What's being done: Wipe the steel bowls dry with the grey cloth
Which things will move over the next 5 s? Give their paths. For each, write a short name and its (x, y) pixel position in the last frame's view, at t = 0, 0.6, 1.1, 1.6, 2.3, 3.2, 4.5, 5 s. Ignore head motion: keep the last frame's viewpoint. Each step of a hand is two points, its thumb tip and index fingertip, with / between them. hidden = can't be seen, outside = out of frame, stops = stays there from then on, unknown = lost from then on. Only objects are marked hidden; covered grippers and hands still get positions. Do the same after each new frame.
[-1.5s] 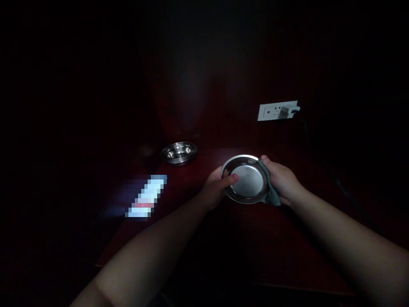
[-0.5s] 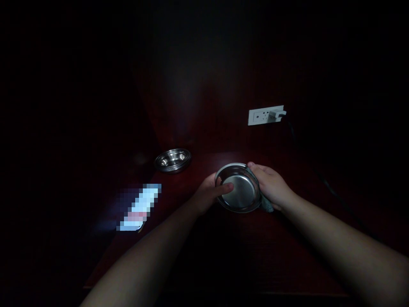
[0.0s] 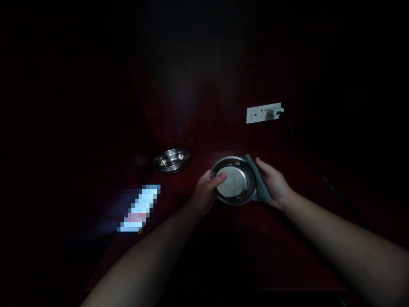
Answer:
round steel bowl: (233, 181) (235, 182) (237, 187) (238, 189) (238, 176) (236, 184) (233, 194) (235, 200)
grey cloth: (259, 182) (254, 178) (257, 185) (258, 186) (259, 176) (256, 182) (256, 190) (257, 194)
left hand: (226, 174)/(227, 170) (231, 178)/(231, 173) (234, 181)/(234, 175) (238, 190)/(237, 176) (232, 178)/(232, 174) (234, 183)/(232, 172) (233, 189)/(232, 176) (235, 194)/(234, 185)
right hand: (252, 159)/(242, 168) (245, 160)/(240, 169) (243, 163)/(239, 171) (242, 164)/(240, 175) (255, 154)/(250, 165) (246, 160)/(243, 172) (240, 168)/(242, 183) (236, 172)/(237, 187)

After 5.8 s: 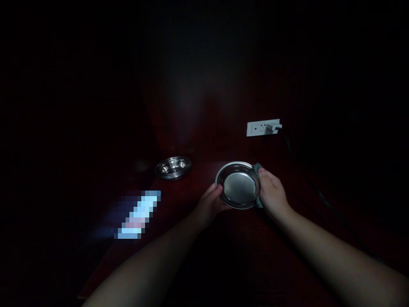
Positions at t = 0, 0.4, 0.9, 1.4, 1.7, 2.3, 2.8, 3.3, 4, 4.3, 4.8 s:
round steel bowl: (238, 185) (235, 186) (234, 194) (233, 207) (237, 207) (245, 194) (235, 191) (232, 197) (233, 208) (234, 194) (230, 189)
grey cloth: (259, 184) (257, 187) (256, 196) (254, 204) (256, 201) (258, 173) (243, 176) (233, 180) (238, 196) (239, 184) (241, 182)
left hand: (223, 184)/(230, 182) (221, 182)/(227, 180) (221, 182)/(228, 182) (228, 189)/(231, 195) (227, 190)/(233, 195) (240, 205)/(243, 200) (235, 196)/(240, 198) (231, 192)/(240, 194) (218, 181)/(237, 185) (237, 203)/(246, 194) (224, 189)/(239, 188)
right hand: (259, 167)/(254, 180) (255, 170)/(252, 184) (249, 174)/(248, 189) (240, 183)/(242, 197) (243, 180)/(242, 194) (264, 164)/(259, 174) (253, 172)/(245, 181) (240, 189)/(229, 177) (235, 221)/(225, 190) (232, 211)/(229, 178) (230, 197)/(233, 176)

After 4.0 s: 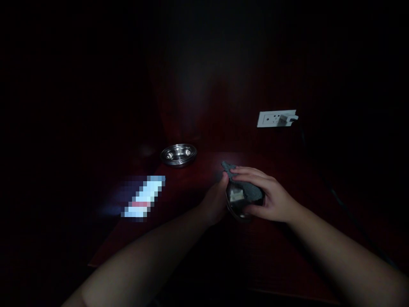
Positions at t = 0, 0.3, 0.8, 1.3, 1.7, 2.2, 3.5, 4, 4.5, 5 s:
round steel bowl: (239, 198) (241, 184) (238, 179) (235, 182) (237, 186) (237, 179) (240, 180) (235, 180) (237, 183) (237, 186)
grey cloth: (246, 186) (247, 175) (250, 172) (254, 179) (254, 180) (256, 176) (258, 177) (252, 181) (256, 181) (258, 184)
left hand: (225, 170)/(244, 176) (246, 192)/(254, 185) (232, 178)/(247, 178) (213, 164)/(225, 170) (219, 166)/(234, 171) (240, 180)/(235, 174) (230, 175)/(235, 175) (223, 170)/(229, 171) (218, 167)/(227, 173) (219, 168)/(229, 176)
right hand: (240, 211)/(232, 179) (238, 201)/(237, 168) (237, 187)/(241, 166) (260, 166)/(244, 163) (254, 164)/(250, 166) (259, 164)/(257, 165) (256, 166)/(256, 170) (250, 165)/(242, 171) (255, 163)/(242, 169) (252, 165)/(243, 173)

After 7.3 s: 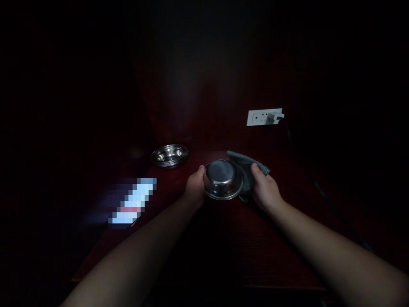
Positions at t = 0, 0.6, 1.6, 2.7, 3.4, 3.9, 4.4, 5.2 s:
round steel bowl: (221, 177) (224, 181) (227, 187) (232, 181) (232, 189) (233, 199) (234, 178) (232, 185)
grey cloth: (246, 170) (245, 176) (249, 185) (252, 181) (253, 187) (252, 189) (254, 176) (252, 183)
right hand: (251, 162)/(241, 162) (239, 165)/(233, 161) (242, 163)/(234, 174) (247, 161)/(239, 169) (242, 164)/(235, 172) (237, 168)/(231, 175) (253, 157)/(244, 164) (244, 162)/(236, 169)

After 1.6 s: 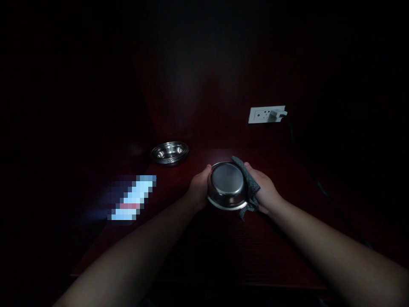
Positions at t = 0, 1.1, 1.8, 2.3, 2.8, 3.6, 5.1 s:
round steel bowl: (228, 185) (232, 179) (233, 188) (233, 197) (234, 176) (232, 184) (233, 175)
grey cloth: (250, 184) (252, 180) (254, 186) (253, 188) (255, 175) (253, 182) (256, 175)
left hand: (211, 165)/(221, 171) (222, 170)/(226, 170) (223, 173)/(229, 175) (226, 179)/(231, 179) (224, 174)/(227, 170) (228, 179)/(227, 172) (230, 182)/(224, 170)
right hand: (243, 162)/(235, 172) (248, 159)/(240, 167) (242, 163)/(236, 170) (238, 166)/(232, 174) (254, 156)/(245, 163) (245, 161)/(237, 168) (254, 156)/(244, 162)

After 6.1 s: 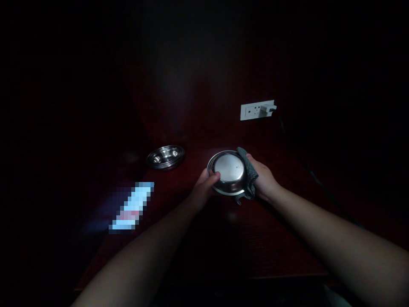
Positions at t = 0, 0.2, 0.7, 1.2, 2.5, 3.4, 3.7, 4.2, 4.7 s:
round steel bowl: (228, 172) (227, 173) (226, 174) (227, 182) (228, 187) (228, 191) (228, 190) (227, 188) (223, 183)
grey cloth: (249, 174) (250, 174) (248, 174) (249, 179) (249, 182) (248, 182) (248, 182) (247, 180) (244, 181)
left hand: (221, 172)/(221, 169) (219, 172)/(221, 168) (217, 170)/(219, 168) (216, 168)/(222, 168) (218, 168)/(225, 172) (221, 169)/(226, 173) (220, 169)/(224, 175) (219, 168)/(222, 173) (214, 165)/(218, 169)
right hand: (245, 152)/(237, 161) (246, 152)/(237, 163) (243, 153)/(234, 164) (239, 158)/(233, 168) (236, 160)/(228, 171) (235, 163)/(227, 174) (234, 163)/(225, 173) (234, 163)/(231, 173) (237, 162)/(237, 173)

